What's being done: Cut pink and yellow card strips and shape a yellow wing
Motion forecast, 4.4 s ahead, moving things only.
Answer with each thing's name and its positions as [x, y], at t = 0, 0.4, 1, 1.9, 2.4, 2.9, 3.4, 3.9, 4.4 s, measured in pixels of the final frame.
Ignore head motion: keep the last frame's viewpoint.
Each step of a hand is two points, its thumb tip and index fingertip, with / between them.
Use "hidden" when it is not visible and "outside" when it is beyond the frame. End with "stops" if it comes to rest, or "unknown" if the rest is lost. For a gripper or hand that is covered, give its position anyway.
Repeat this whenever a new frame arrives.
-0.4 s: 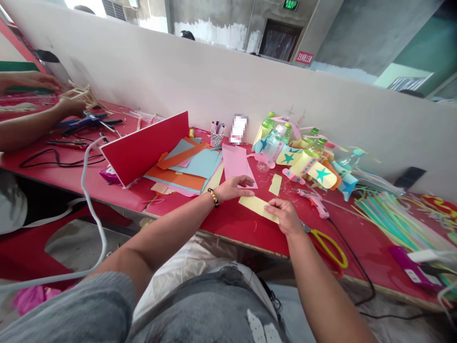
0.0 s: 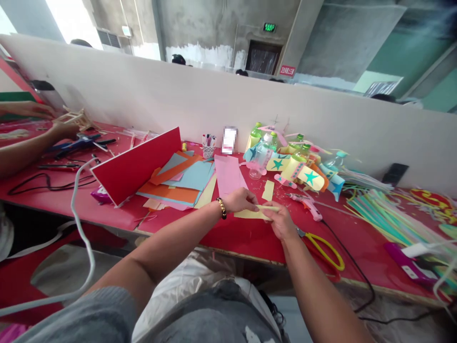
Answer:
yellow card strip: [256, 211] [264, 203] [258, 211] [259, 212] [259, 212] [261, 213] [261, 213] [259, 217] [259, 216]
left hand: [261, 210]/[256, 208] [267, 201]/[259, 200] [262, 201]/[258, 202] [265, 201]/[258, 203] [265, 201]/[258, 204] [265, 201]/[262, 205] [266, 203]/[264, 199] [265, 202]/[261, 202] [265, 201]/[261, 202]
right hand: [262, 210]/[262, 208] [267, 204]/[266, 198] [270, 206]/[262, 200] [270, 205]/[267, 196] [267, 203]/[265, 203] [271, 201]/[269, 206] [271, 201]/[269, 208] [267, 204]/[265, 210] [266, 204]/[264, 207]

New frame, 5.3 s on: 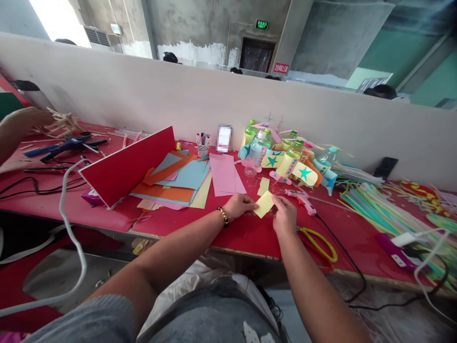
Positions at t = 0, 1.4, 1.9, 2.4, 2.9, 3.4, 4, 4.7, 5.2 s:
yellow card strip: [264, 204] [257, 217] [256, 218] [254, 216] [255, 216] [259, 207] [258, 203] [256, 204] [258, 209]
right hand: [274, 195]/[272, 200] [260, 203]/[261, 208] [258, 203]/[260, 210] [259, 201]/[258, 210] [258, 202]/[259, 211] [269, 196]/[265, 203] [311, 243]/[306, 230] unknown

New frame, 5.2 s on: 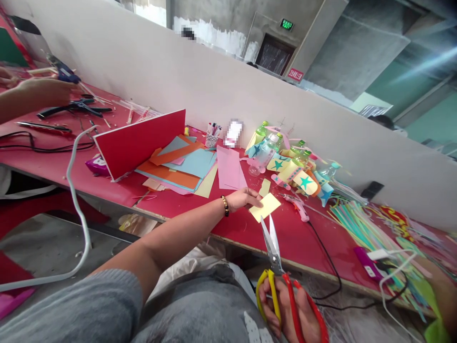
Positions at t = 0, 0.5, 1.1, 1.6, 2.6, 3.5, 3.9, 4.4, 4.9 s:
yellow card strip: [265, 207] [264, 217] [263, 221] [264, 223] [264, 220] [261, 210] [261, 201] [257, 210] [258, 208]
yellow card strip: hidden hidden hidden hidden hidden [279, 206] [284, 201] [268, 206] [269, 204]
scissors with yellow and red handles: hidden [291, 268] [292, 269] [292, 267] [296, 254] [304, 240] stops
left hand: [264, 207]/[260, 208] [263, 217]/[260, 216] [260, 223]/[260, 222] [262, 225]/[261, 223] [264, 223]/[257, 220] [266, 210]/[257, 209] [265, 202]/[253, 203] [267, 203]/[258, 208] [265, 204]/[257, 206]

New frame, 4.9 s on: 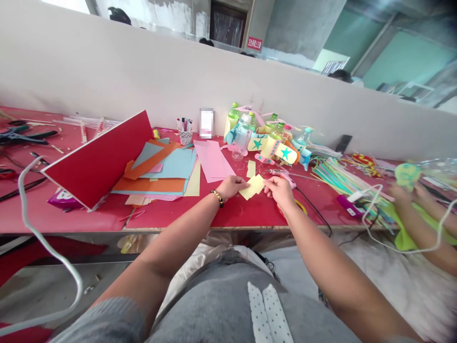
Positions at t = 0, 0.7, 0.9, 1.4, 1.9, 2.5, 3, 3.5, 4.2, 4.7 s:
yellow card strip: [256, 184] [252, 179] [252, 179] [259, 184] [268, 182] [264, 183] [265, 183] [264, 184] [255, 186] [256, 187]
small yellow card scrap: hidden [261, 193] [264, 174] stops
left hand: [253, 186]/[247, 189] [249, 182]/[243, 186] [249, 181]/[243, 186] [251, 185]/[239, 186] [249, 182]/[237, 183] [251, 184]/[243, 186] [251, 184]/[242, 187] [251, 184]/[243, 187] [253, 187]/[248, 187] [251, 178]/[249, 187]
right hand: [263, 180]/[266, 187] [263, 185]/[267, 185] [269, 170]/[271, 171] [267, 179]/[266, 184] [277, 180]/[275, 180] [272, 181]/[270, 179] [273, 181]/[273, 179] [271, 181]/[270, 179] [262, 184]/[261, 181] [263, 183]/[262, 183]

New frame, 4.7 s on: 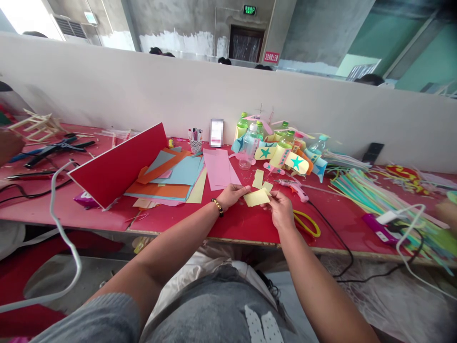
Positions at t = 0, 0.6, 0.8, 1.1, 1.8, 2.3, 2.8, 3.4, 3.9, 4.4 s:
yellow card strip: [250, 199] [241, 208] [242, 209] [241, 208] [245, 209] [246, 211] [248, 211] [248, 211] [249, 210] [260, 193]
yellow card strip: [258, 197] [260, 195] [261, 195] [261, 195] [263, 190] stops
left hand: [252, 187]/[251, 197] [255, 204]/[255, 198] [256, 204]/[255, 199] [256, 200]/[252, 200] [255, 196]/[252, 198] [255, 196]/[251, 198] [253, 194]/[250, 197] [253, 197]/[251, 198] [252, 200]/[253, 197] [257, 199]/[253, 199]
right hand: [266, 193]/[266, 194] [270, 193]/[271, 193] [271, 193]/[272, 194] [269, 193]/[271, 193] [260, 197]/[261, 202] stops

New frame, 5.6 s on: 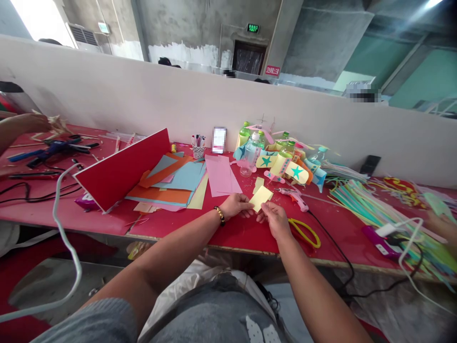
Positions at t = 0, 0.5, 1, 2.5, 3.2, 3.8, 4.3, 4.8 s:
yellow card strip: [260, 199] [257, 202] [253, 206] [254, 205] [249, 208] [252, 209] [258, 202] [258, 203]
yellow card strip: [261, 197] [259, 201] [253, 206] [254, 205] [249, 208] [252, 209] [258, 202] [258, 203]
left hand: [258, 205]/[251, 209] [253, 209]/[247, 209] [245, 205]/[242, 206] [248, 206]/[242, 206] [253, 206]/[248, 206] [255, 209]/[249, 209] [253, 200]/[248, 197] [250, 201]/[249, 199]
right hand: [261, 204]/[260, 211] [263, 203]/[262, 199] [260, 208]/[257, 203] [259, 206]/[260, 208] [258, 206]/[258, 207] [259, 207]/[260, 209] [266, 204]/[267, 202] [268, 206]/[268, 204]

